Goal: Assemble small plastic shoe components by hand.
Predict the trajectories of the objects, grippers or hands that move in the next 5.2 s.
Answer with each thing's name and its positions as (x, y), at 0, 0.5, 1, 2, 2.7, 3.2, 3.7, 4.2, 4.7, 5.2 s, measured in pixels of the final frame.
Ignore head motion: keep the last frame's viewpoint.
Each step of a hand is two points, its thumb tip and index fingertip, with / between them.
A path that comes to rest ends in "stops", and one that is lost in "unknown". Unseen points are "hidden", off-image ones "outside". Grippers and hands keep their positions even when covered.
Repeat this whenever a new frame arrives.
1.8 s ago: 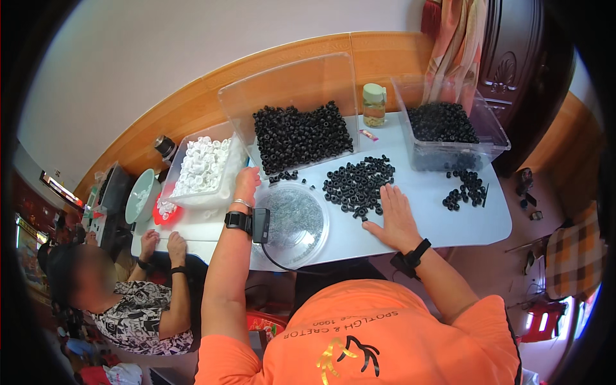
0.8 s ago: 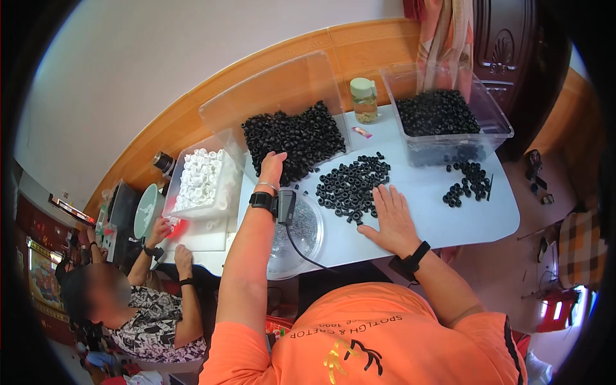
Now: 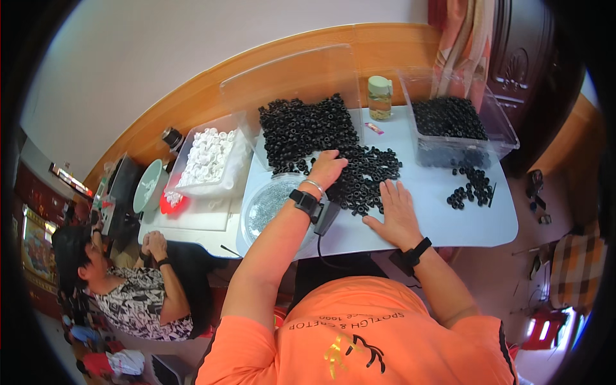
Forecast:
round clear dish of metal springs: (277, 212) (277, 212) (277, 212) (279, 224) (275, 229) (289, 213) (277, 210) stops
handful of black plastic rings: (348, 164) (350, 163) (350, 163) (334, 170) (335, 174) (336, 176) (345, 166) (345, 166) hidden hidden
left hand: (345, 161)/(338, 154) (314, 174)/(319, 167) (240, 240)/(237, 227) (239, 243)/(237, 233) (231, 244)/(231, 236) (241, 214)/(241, 207) (278, 271)/(272, 252) (306, 269)/(298, 244) (313, 267)/(306, 244) (296, 199)/(299, 181)
right hand: (367, 219)/(385, 185) (366, 219)/(382, 186) (371, 219)/(385, 186) (314, 185)/(303, 167) (300, 177)/(288, 177) (320, 179)/(306, 169) (369, 233)/(366, 213) (378, 222)/(381, 203) (385, 208)/(387, 195) (395, 202)/(398, 193)

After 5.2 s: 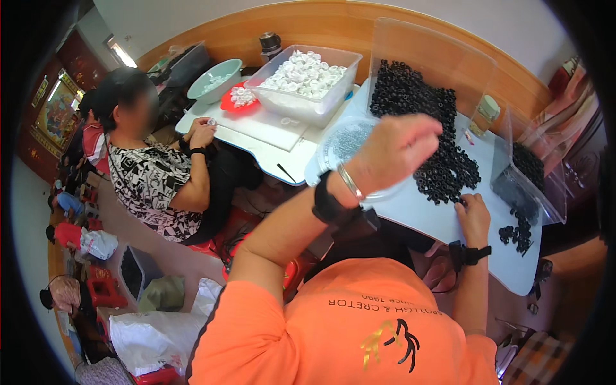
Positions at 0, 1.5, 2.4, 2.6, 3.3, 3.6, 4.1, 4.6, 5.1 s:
black plastic ring: (462, 202) (424, 177) (393, 217) (385, 218) (337, 197) (338, 198) (343, 192) (361, 182) (356, 169)
left hand: (430, 145)/(436, 132) (405, 215)/(416, 225) (385, 211)/(395, 216) (376, 210)/(385, 216) (331, 194)/(337, 200) (333, 196)/(339, 200) (338, 191)/(345, 193) (359, 185)/(361, 180) (354, 169)/(361, 172)
right hand: (459, 206)/(464, 201) (420, 186)/(426, 177) (392, 222)/(403, 213) (382, 223)/(394, 214) (363, 180)/(362, 179) (366, 182)/(363, 180) (370, 168)/(368, 162) (364, 167)/(363, 164) (363, 164)/(360, 165)

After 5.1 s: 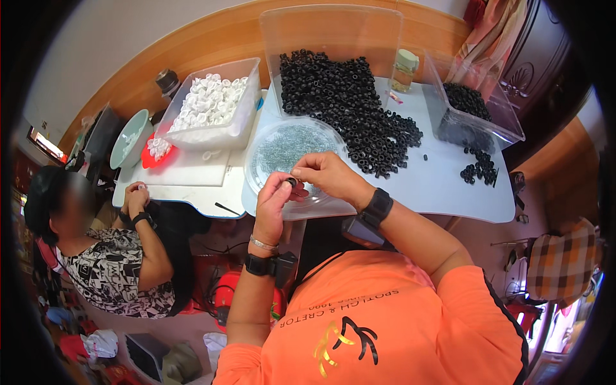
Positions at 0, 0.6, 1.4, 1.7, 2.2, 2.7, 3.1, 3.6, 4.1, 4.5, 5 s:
black plastic ring: (292, 182) (287, 182) (305, 188) (291, 183) (282, 180) (317, 201) (325, 202) (321, 203) (341, 205) (328, 214) (337, 215)
small black plastic cap: (425, 157) (425, 157) (425, 157) (425, 157) (425, 157) (425, 157) (425, 157) (422, 153) (373, 165) (330, 198) (344, 206)
tiny metal spring: (293, 176) (290, 175) (302, 179) (295, 178) (283, 180) (318, 200) (320, 201) (321, 203) (341, 204) (327, 212) (336, 214)
left hand: (289, 183)/(298, 182) (281, 181)/(291, 184) (303, 191)/(304, 184) (286, 181)/(295, 182) (275, 179)/(287, 181) (312, 198)/(321, 202) (316, 194)/(332, 195) (315, 202)/(325, 204) (332, 202)/(343, 203) (320, 211)/(333, 213) (330, 215)/(340, 215)
right hand: (296, 174)/(294, 176) (296, 176)/(292, 177) (304, 176)/(302, 176) (298, 176)/(294, 174) (298, 181)/(291, 177) (329, 199)/(327, 196) (335, 209)/(327, 191) (425, 153)/(427, 150) (382, 159)/(375, 158) (337, 196)/(326, 193) (347, 208)/(337, 202)

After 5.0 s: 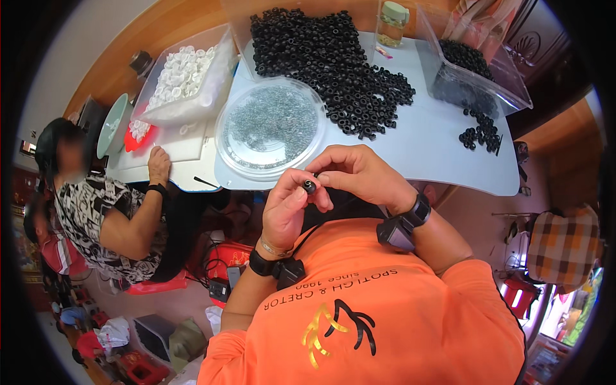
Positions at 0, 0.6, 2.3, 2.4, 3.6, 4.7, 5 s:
black plastic ring: (309, 187) (304, 180) (283, 173) (284, 172) (297, 177) stops
small black plastic cap: (317, 175) (304, 163) (289, 172) (290, 171) (300, 177) stops
left hand: (300, 187)/(313, 185) (294, 179)/(306, 179) (273, 174)/(285, 170) (274, 174)/(286, 169) (287, 176)/(308, 157) (284, 179)/(301, 161) (285, 179)/(309, 177)
right hand: (320, 178)/(309, 171) (309, 159)/(298, 154) (289, 184)/(279, 160) (290, 184)/(280, 160) (302, 185)/(293, 166) (302, 186)/(294, 170) (304, 186)/(300, 166)

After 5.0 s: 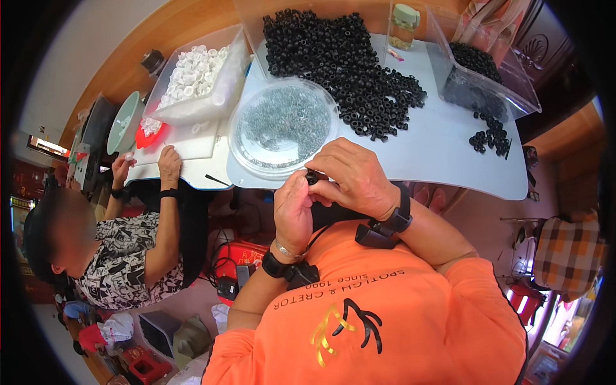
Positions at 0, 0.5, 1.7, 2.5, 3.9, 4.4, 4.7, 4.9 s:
black plastic ring: hidden hidden hidden (395, 99) (395, 102) (334, 176) (317, 183) (303, 183)
left hand: (299, 177)/(322, 175) (301, 175)/(323, 186) (305, 176)/(323, 178) (301, 180)/(319, 180) (324, 171)/(339, 170) (326, 172)/(337, 176) (308, 180)/(321, 182) (294, 184)/(306, 185)
right hand: (317, 184)/(314, 164) (320, 189)/(318, 178) (444, 69)/(452, 74) (399, 105)/(399, 103) (385, 109)/(385, 103) (340, 187)/(337, 172) (324, 187)/(320, 178) (313, 170)/(308, 165)

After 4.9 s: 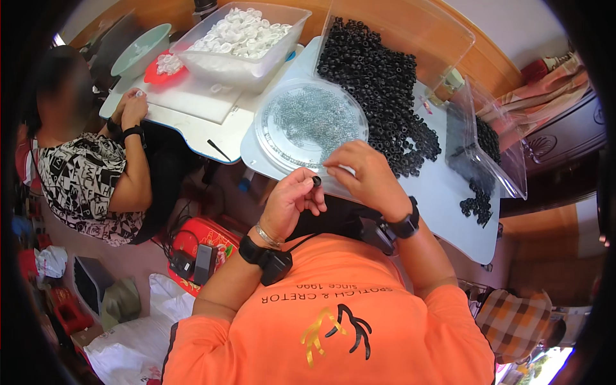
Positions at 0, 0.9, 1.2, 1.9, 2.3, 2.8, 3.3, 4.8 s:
black plastic ring: (317, 181) (279, 158) (269, 148) (308, 186) (303, 184) (301, 175) (334, 140) (327, 162)
left hand: (309, 178)/(318, 183) (274, 159)/(282, 156) (265, 149)/(268, 142) (304, 187)/(313, 181) (300, 185)/(309, 183) (297, 175)/(307, 171) (329, 138)/(336, 140) (316, 156)/(330, 157)
right hand: (334, 172)/(331, 166) (325, 152)/(322, 147) (318, 180)/(316, 170) (368, 155)/(359, 150) (334, 148)/(333, 145) (346, 141)/(340, 134) (342, 140)/(337, 135) (333, 170)/(328, 153)

